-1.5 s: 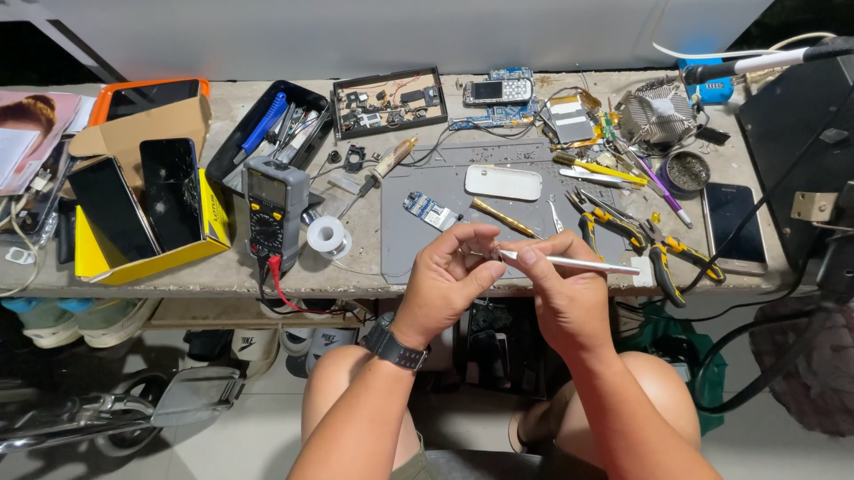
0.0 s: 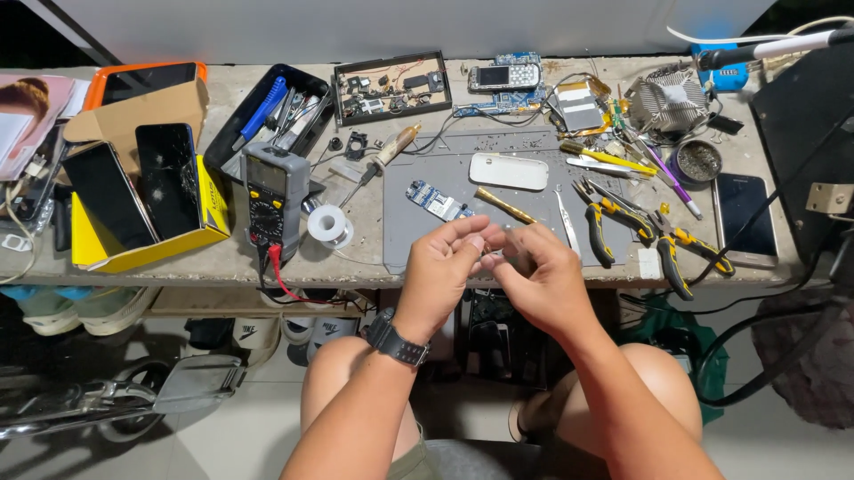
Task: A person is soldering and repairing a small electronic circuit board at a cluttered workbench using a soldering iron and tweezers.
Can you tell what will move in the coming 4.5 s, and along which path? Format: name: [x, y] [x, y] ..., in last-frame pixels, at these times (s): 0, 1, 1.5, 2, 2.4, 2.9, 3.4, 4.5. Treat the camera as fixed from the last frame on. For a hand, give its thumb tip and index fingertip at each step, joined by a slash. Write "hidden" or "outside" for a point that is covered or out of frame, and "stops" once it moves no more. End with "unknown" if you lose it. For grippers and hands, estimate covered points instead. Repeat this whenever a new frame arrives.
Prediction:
small round phone speaker: [483, 252] [479, 251] [472, 251] [459, 244] [461, 242] [461, 258] [451, 261] [446, 258]
left hand: [479, 241]/[485, 219] [474, 257]/[484, 224] [468, 256]/[477, 226] [461, 247]/[467, 218] [462, 246]/[468, 217] [489, 254]/[488, 231] [481, 251]/[487, 242] [479, 243]/[484, 244]
right hand: [493, 258]/[494, 243] [489, 237]/[487, 240] [489, 235]/[487, 243] [509, 226]/[505, 234] [510, 223]/[510, 237] [511, 228]/[509, 241] [504, 238]/[505, 249] [497, 240]/[496, 232]

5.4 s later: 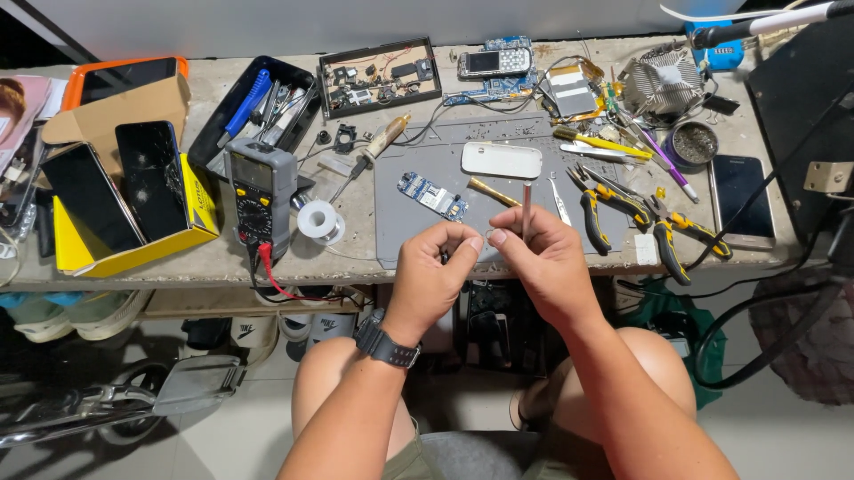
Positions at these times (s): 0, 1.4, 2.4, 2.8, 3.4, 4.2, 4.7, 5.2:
silver craft knife: [526, 216] [647, 132] [556, 176] [565, 189] stops
small round phone speaker: [444, 255] [451, 236] [460, 222] [459, 232] hidden hidden hidden hidden
left hand: [476, 240]/[484, 238] [450, 249]/[471, 215] [460, 232]/[462, 207] [458, 234]/[463, 214] [433, 274]/[432, 262] [454, 312]/[459, 313] [473, 284]/[477, 287] [515, 258]/[503, 247]
right hand: [496, 233]/[496, 221] [625, 149]/[622, 140] [560, 196]/[563, 175] [494, 219]/[486, 213] [448, 267]/[443, 271] [469, 302]/[463, 318] [494, 271]/[487, 281] [615, 175]/[607, 187]

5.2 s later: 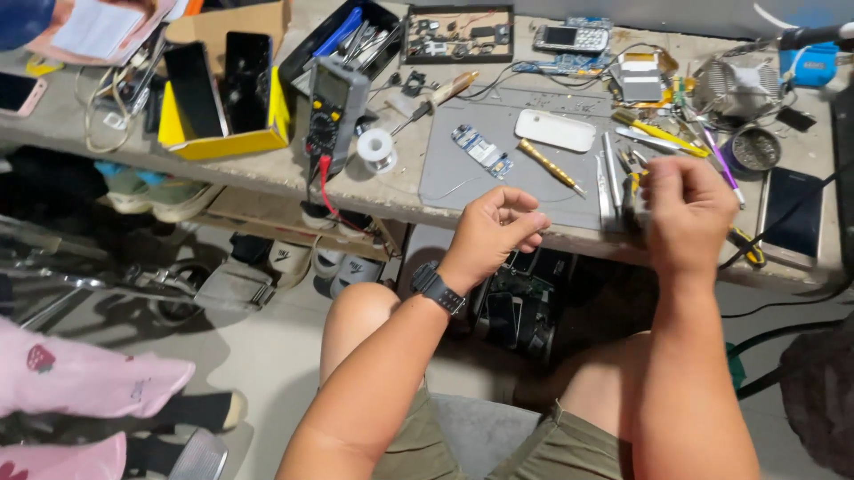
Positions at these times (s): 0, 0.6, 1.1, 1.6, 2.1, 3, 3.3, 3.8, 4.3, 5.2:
small round phone speaker: hidden hidden [560, 206] [521, 215] [498, 214] [510, 197] [505, 196] [505, 196] [495, 197] [497, 199]
metal tweezers: [653, 169] [653, 169] [651, 171] [614, 180] [565, 193] [559, 198] [551, 196] [545, 199] [536, 205] [542, 208]
left hand: [544, 220]/[535, 209] [582, 199]/[577, 209] [559, 207]/[568, 193] [510, 216]/[523, 198] [489, 216]/[501, 198] [502, 196]/[509, 182] [498, 195]/[505, 182] [501, 196]/[506, 186] [486, 193]/[490, 179] [490, 194]/[495, 186]
right hand: [661, 161]/[650, 172] [737, 174]/[727, 167] [662, 175]/[665, 164] [675, 143]/[667, 131] [557, 204]/[572, 183] [530, 202]/[541, 191] [524, 198]/[532, 189] [523, 197]/[525, 191] [510, 200]/[511, 198] [513, 204]/[520, 202]

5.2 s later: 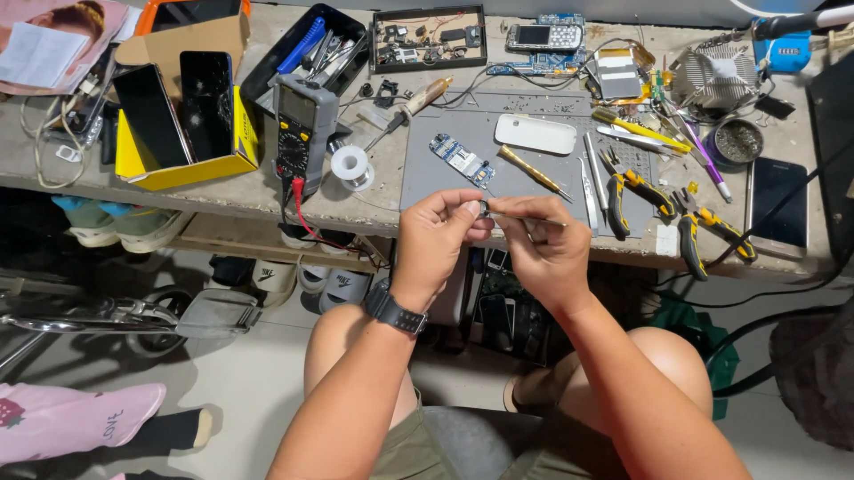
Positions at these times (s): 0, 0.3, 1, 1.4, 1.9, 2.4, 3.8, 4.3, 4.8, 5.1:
metal tweezers: [528, 219] [527, 218] [529, 210] [529, 211] [569, 192] [537, 205] [546, 211] stops
left hand: [474, 204]/[478, 195] [472, 202]/[477, 194] [471, 200]/[481, 193] [471, 199]/[483, 194] [472, 203]/[485, 198] [484, 203]/[492, 199] [649, 335]/[645, 320] [667, 364]/[664, 364] [682, 366]/[697, 364] [658, 350]/[682, 329]
right hand: [499, 215]/[505, 213] [497, 215]/[505, 212] [495, 210]/[508, 203] [496, 210]/[507, 202] [552, 188]/[545, 184] [547, 213]/[552, 204] [771, 431]/[766, 416] [744, 411]/[736, 400] [700, 385]/[698, 379] [793, 334]/[789, 331]

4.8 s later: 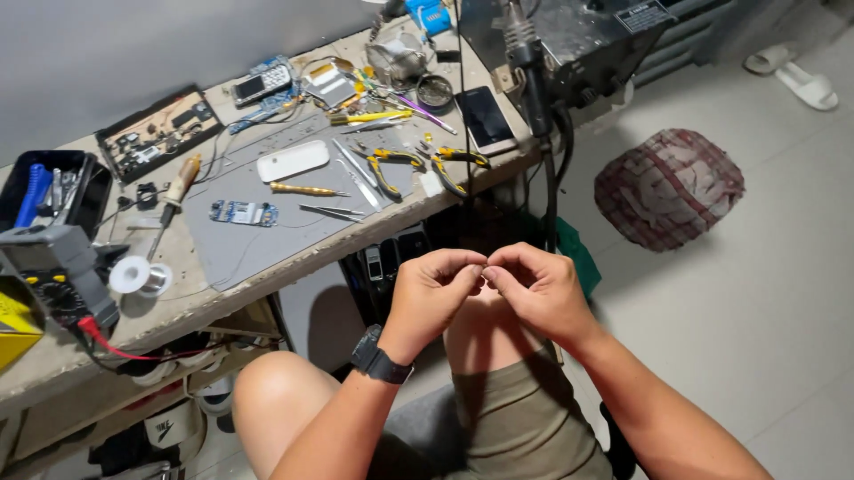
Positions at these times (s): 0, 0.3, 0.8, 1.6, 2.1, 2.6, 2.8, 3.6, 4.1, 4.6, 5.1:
left hand: [477, 263]/[484, 255] [461, 263]/[467, 237] [446, 263]/[455, 253] [447, 265]/[456, 255] [459, 271]/[469, 263] [545, 256]/[552, 252] [574, 234]/[577, 227] [613, 116]/[625, 108] [607, 123]/[614, 116] [613, 107]/[626, 106] [544, 229]/[555, 210]
right hand: [492, 268]/[486, 265] [527, 196]/[523, 196] [603, 73]/[603, 71] [601, 64]/[599, 67] [599, 72]/[599, 77] [582, 226]/[579, 226] [567, 254]/[564, 257] [560, 205]/[553, 200] [567, 194]/[569, 199] [541, 248]/[538, 242] [594, 242]/[593, 245]

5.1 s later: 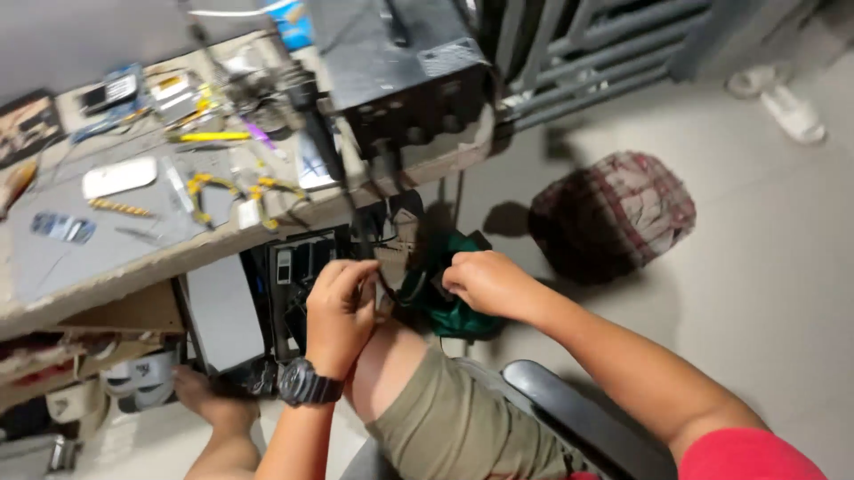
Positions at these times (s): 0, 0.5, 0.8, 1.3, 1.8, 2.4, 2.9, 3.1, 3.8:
gold precision screwdriver: [123, 208] [123, 208] [123, 208] [123, 208] [123, 208] [132, 193] stops
left hand: [368, 278]/[377, 261] [156, 286]/[161, 267] [107, 285]/[95, 269] [132, 293]/[114, 267] [117, 292]/[111, 277] [79, 252]/[71, 237] [93, 250]/[90, 256] [102, 250]/[95, 256] [64, 245]/[42, 226]
right hand: [450, 288]/[451, 290] [165, 262]/[159, 260] [129, 226]/[147, 225] [163, 221]/[140, 216] [160, 211]/[142, 215] [169, 202]/[152, 203] [135, 225]/[125, 223] [116, 228]/[107, 214] [104, 233]/[101, 215]

